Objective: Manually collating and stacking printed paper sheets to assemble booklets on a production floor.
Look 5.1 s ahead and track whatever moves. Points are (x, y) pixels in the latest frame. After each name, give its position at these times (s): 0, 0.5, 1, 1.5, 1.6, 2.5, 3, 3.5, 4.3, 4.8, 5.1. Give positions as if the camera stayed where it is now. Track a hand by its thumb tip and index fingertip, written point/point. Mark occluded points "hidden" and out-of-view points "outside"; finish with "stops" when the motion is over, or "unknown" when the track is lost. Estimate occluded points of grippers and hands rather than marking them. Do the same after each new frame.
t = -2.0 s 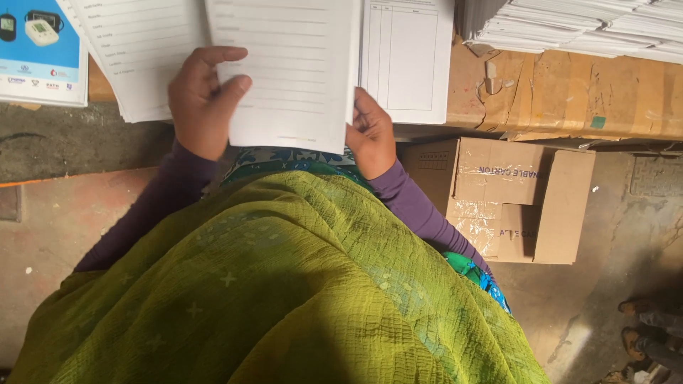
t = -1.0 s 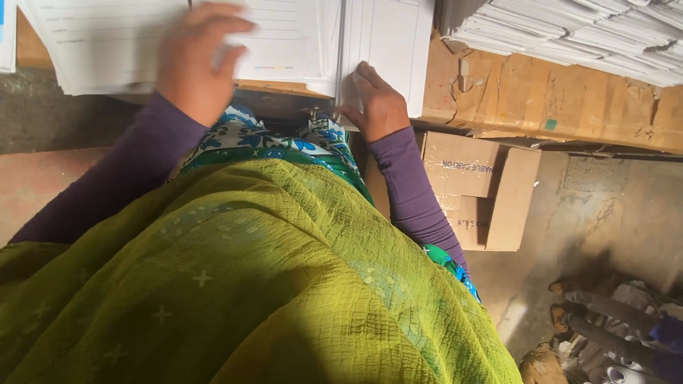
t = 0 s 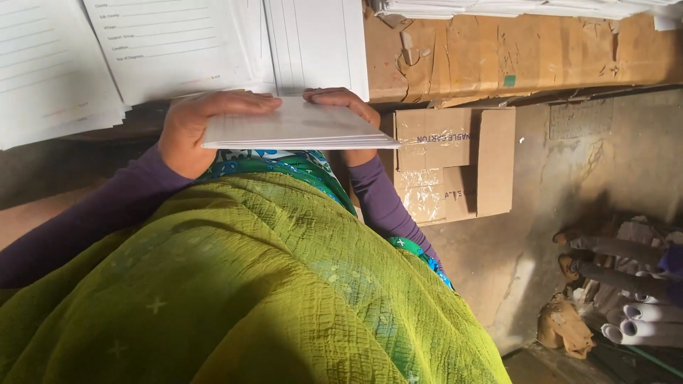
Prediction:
white booklet with lined form page: (165, 41) (165, 41) (165, 41) (165, 41) (165, 41) (150, 37) (58, 26) (37, 46) (9, 65) (13, 86) (13, 86)
bunch of folded table-printed sheets: (293, 126) (290, 137) (336, 54) (375, 36) (377, 35) (365, 38) (287, 30) (191, 42) hidden hidden hidden
bunch of folded table-printed sheets: (318, 43) (318, 43) (318, 43) (318, 43) (318, 43) (318, 43) (318, 43) (318, 43) (318, 43) (311, 33) (293, 32)
left hand: (246, 118)/(262, 112) (249, 138)/(258, 124) (244, 107)/(243, 70) (227, 80)/(244, 65) (230, 82)/(241, 67) (211, 79)/(210, 26) (23, 57)/(10, 33) (46, 98)/(62, 69) outside unknown
right hand: (340, 118)/(319, 100) (329, 133)/(315, 104) (351, 99)/(355, 106) (365, 96)/(379, 78) (364, 96)/(380, 77) (356, 97)/(372, 75) (315, 81)/(326, 77) (245, 92)/(283, 106) (270, 92)/(280, 51) (305, 82)/(307, 56) (292, 93)/(297, 66)

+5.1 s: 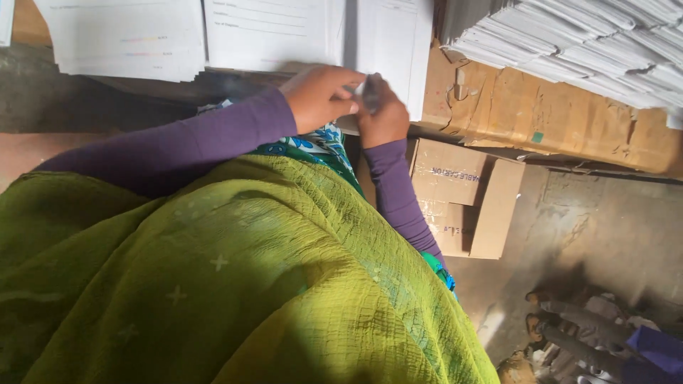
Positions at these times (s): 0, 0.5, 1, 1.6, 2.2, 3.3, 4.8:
white booklet with lined form page: (267, 27) (267, 27) (267, 27) (267, 27) (267, 27) (267, 27) (193, 11)
bunch of folded table-printed sheets: (390, 45) (387, 49) (386, 47) (387, 48) (397, 69) (460, 66) (380, 42)
left hand: (355, 108)/(363, 78) (351, 105)/(359, 91) (341, 84)/(350, 75) (338, 83)/(345, 71) (360, 78)/(371, 63) (312, 76)/(320, 37) (161, 16)/outside
right hand: (361, 97)/(371, 75) (354, 93)/(360, 82) (345, 81)/(352, 76) (342, 69)/(358, 61) (391, 113)/(438, 93) (421, 118)/(427, 121) (380, 94)/(391, 72)

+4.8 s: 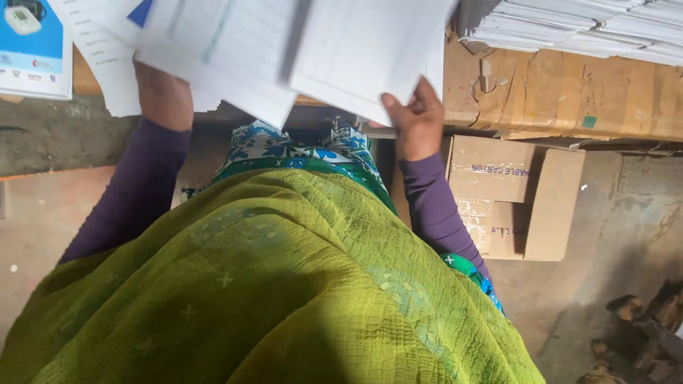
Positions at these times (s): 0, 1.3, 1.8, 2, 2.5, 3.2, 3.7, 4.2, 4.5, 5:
white booklet with lined form page: (208, 43) (258, 54) (217, 56) (201, 56) (163, 57) stops
bunch of folded table-printed sheets: (358, 51) (358, 51) (358, 51) (358, 51) (349, 64) (444, 150) (444, 154) (468, 60) (454, 60) (454, 66)
left hand: (177, 53)/(176, 33) (203, 64)/(210, 52) unknown
right hand: (384, 98)/(394, 75) (299, 106)/(301, 69) (360, 97)/(364, 74) (350, 110)/(385, 87) (391, 122)/(381, 117) (420, 126)/(411, 105) (437, 135)/(407, 100) (448, 115)/(467, 99) (438, 114)/(456, 100) (436, 116)/(458, 99)

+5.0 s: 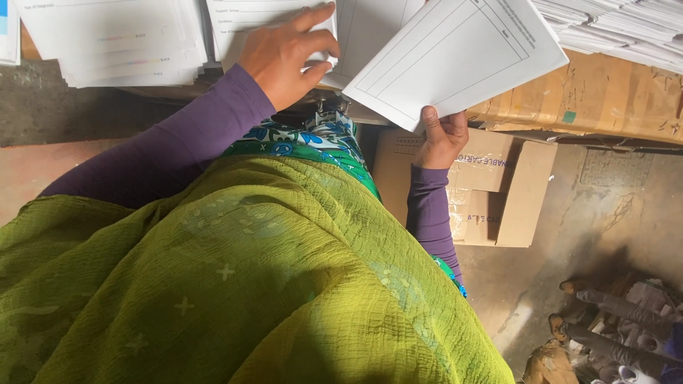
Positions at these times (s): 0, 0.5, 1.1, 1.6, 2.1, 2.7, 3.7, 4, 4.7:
white booklet with lined form page: (261, 19) (228, 6) (171, 1) (258, 31) (129, 7) (120, 24) stops
bunch of folded table-printed sheets: (459, 59) (437, 39) (291, 25) hidden hidden hidden hidden hidden hidden
bunch of folded table-printed sheets: (371, 27) (371, 27) (371, 27) (371, 27) (371, 27) (375, 36) (415, 95) (379, 133) (470, 63)
left hand: (326, 60)/(329, 55) (224, 6)/outside (169, 45)/(143, 37) (198, 43)/(193, 27) outside (306, 61)/(315, 52) (336, 89)/(334, 88) (336, 120)/(342, 104) (329, 72)/(342, 34)
right hand: (426, 107)/(449, 91) (420, 95)/(439, 70) (319, 75)/(338, 84) (298, 87)/(297, 52) (316, 84)/(319, 58) (369, 86)/(367, 78) (402, 110)/(407, 105) (429, 145)/(400, 92) (442, 112)/(445, 123)

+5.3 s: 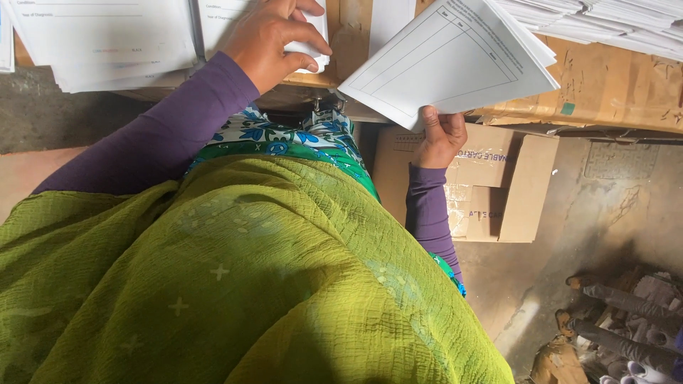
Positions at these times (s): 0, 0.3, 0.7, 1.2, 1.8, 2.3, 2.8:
white booklet with lined form page: (240, 19) (240, 20) (208, 3) outside (189, 3) (250, 12) (85, 6)
bunch of folded table-printed sheets: (450, 62) (447, 58) (399, 34) (271, 13) (272, 18) hidden hidden
left hand: (315, 61)/(323, 54) (305, 47)/(316, 20) (186, 1)/outside (138, 19)/(143, 2) (146, 26)/(149, 0) (162, 24)/(200, 29) outside
right hand: (426, 107)/(433, 108) (424, 107)/(431, 123) (407, 80)/(411, 66) (300, 58)/(304, 54) (305, 61)/(331, 79) (294, 69)/(293, 37) (216, 43)/(212, 1)

